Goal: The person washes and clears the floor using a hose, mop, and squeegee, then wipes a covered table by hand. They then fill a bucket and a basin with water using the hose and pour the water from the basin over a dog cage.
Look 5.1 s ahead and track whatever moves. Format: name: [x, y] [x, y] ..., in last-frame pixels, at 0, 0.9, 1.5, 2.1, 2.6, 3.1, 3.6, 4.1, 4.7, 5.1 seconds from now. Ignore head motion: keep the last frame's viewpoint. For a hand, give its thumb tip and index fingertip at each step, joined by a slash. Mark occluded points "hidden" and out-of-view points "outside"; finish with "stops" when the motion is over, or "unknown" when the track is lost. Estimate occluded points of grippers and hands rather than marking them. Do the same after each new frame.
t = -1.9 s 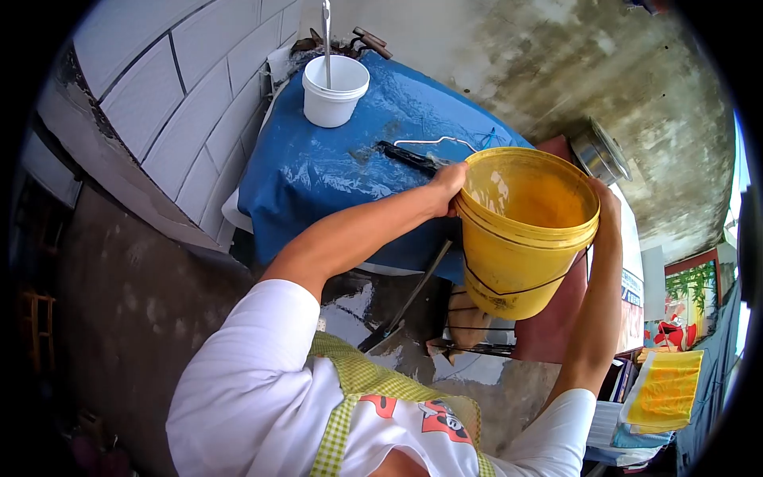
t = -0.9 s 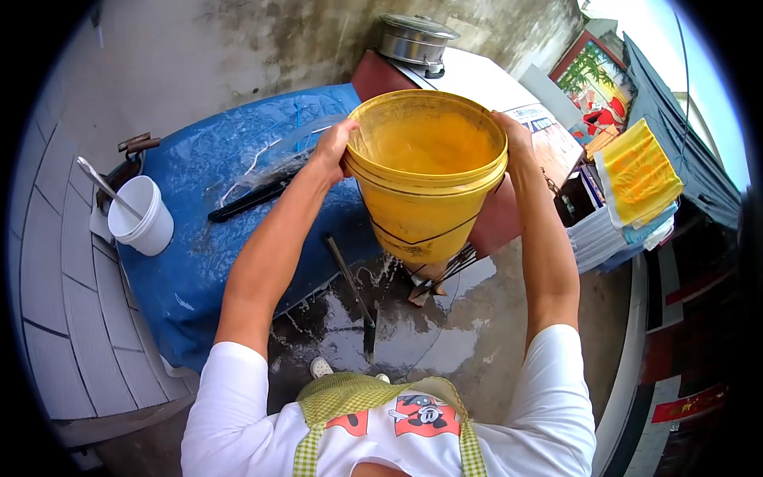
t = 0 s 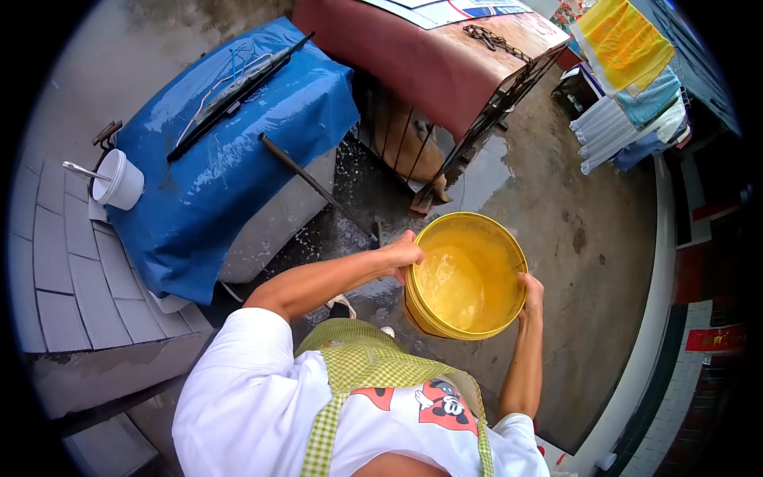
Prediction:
yellow plastic bucket: [465, 277] [486, 319] [469, 320] [479, 339] [475, 328] [432, 296] [418, 340] [394, 409] [475, 79] [518, 68]
left hand: [422, 259]/[419, 246] [459, 300]/[458, 286] [448, 257]/[437, 269] [446, 307]/[442, 312] [458, 339]/[451, 329] [467, 312]/[461, 310] [455, 400]/[444, 389] [415, 445]/[415, 439] [532, 60]/[534, 68] [578, 50]/[583, 56]
right hand: [521, 277]/[515, 275] [527, 338]/[523, 333] [509, 353]/[508, 346] [508, 368]/[508, 368] [494, 354]/[495, 352] [467, 362]/[460, 364] [410, 356]/[397, 345] [375, 445]/[368, 428] [532, 160]/[499, 162] [535, 162]/[510, 154]

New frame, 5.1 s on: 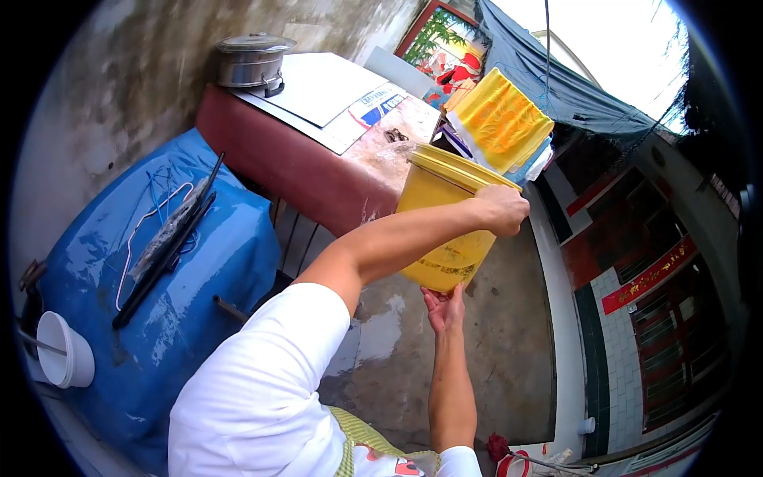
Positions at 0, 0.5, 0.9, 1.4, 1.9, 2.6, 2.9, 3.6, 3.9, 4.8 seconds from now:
yellow plastic bucket: [451, 221] [439, 395] [426, 461] [430, 256] [450, 232] [451, 399] [437, 385] [385, 381] [382, 383] [378, 389]
left hand: [507, 220]/[507, 218] [481, 406]/[476, 404] [462, 470]/[454, 469] [476, 252]/[469, 257] [486, 231]/[481, 234] [478, 409]/[473, 407] [463, 398]/[457, 397] [414, 381]/[406, 383] [410, 386]/[403, 388] [415, 385]/[412, 387]
right hand: [462, 283]/[440, 279] [436, 444]/[419, 436] outside [480, 307]/[456, 316] [484, 289]/[466, 298] [443, 450]/[427, 451] [437, 437]/[422, 441] [415, 418]/[404, 427] [412, 422]/[401, 431] [392, 424]/[384, 426]

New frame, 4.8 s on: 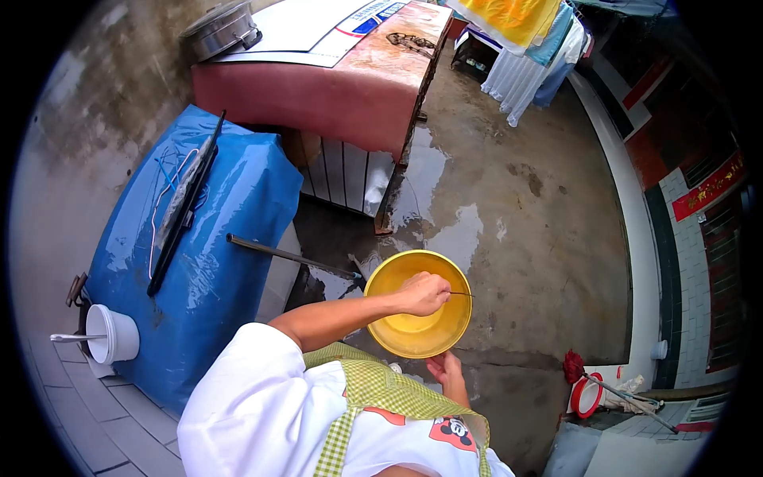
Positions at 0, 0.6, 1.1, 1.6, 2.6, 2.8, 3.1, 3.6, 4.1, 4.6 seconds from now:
yellow plastic bucket: [417, 304] [430, 304] [471, 287] [476, 276] [581, 286] [601, 299] [615, 319] [630, 320] [633, 336] [625, 347]
left hand: [446, 295]/[444, 298] [473, 310]/[469, 309] [491, 269]/[487, 267] [489, 264]/[485, 263] [612, 289]/[613, 290] [633, 300]/[632, 301] [635, 293]/[639, 286] [644, 299]/[646, 294] [644, 320]/[645, 318] [630, 337]/[628, 333]
right hand: [443, 344]/[436, 347] [471, 334]/[462, 329] [484, 354]/[487, 356] [494, 425]/[491, 427] [583, 317]/[577, 323] [598, 322]/[594, 322] [615, 342]/[614, 341] [635, 339]/[632, 340] [621, 356]/[618, 355] [605, 379]/[603, 378]

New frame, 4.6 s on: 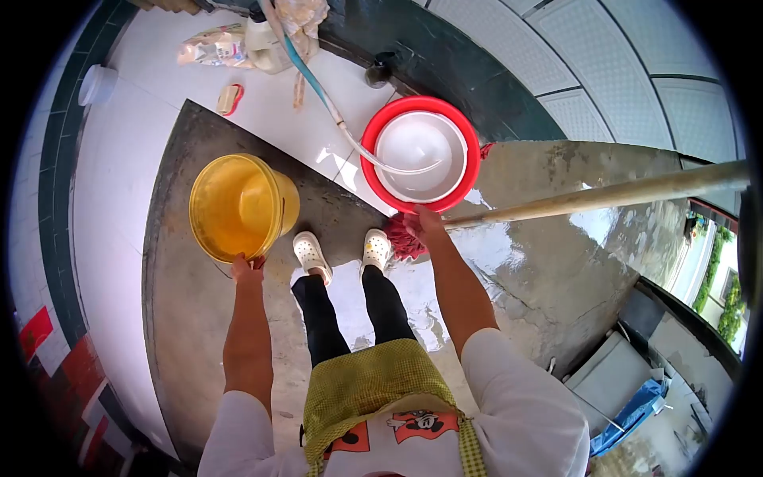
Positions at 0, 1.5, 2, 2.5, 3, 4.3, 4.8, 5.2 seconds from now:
yellow plastic bucket: [243, 207] [255, 197] [255, 197] [255, 197] [255, 197] hidden hidden hidden
white plastic basin: [421, 156] [420, 152] [417, 156] [389, 205] [433, 403] outside outside outside
white and blue water hose: [337, 119] [306, 138] [224, 153] [218, 153] [218, 153] hidden hidden hidden
left hand: [242, 252]/[243, 256] [277, 178]/[279, 183] [191, 216]/[190, 220] [209, 214]/[185, 212] [368, 391]/[404, 340] [595, 471]/[590, 467] outside/[600, 476] [614, 476]/[611, 474]
right hand: [415, 206]/[412, 209] [433, 183]/[429, 192] [426, 194]/[426, 193] [408, 265]/[407, 256] [411, 427]/[411, 413] outside outside outside

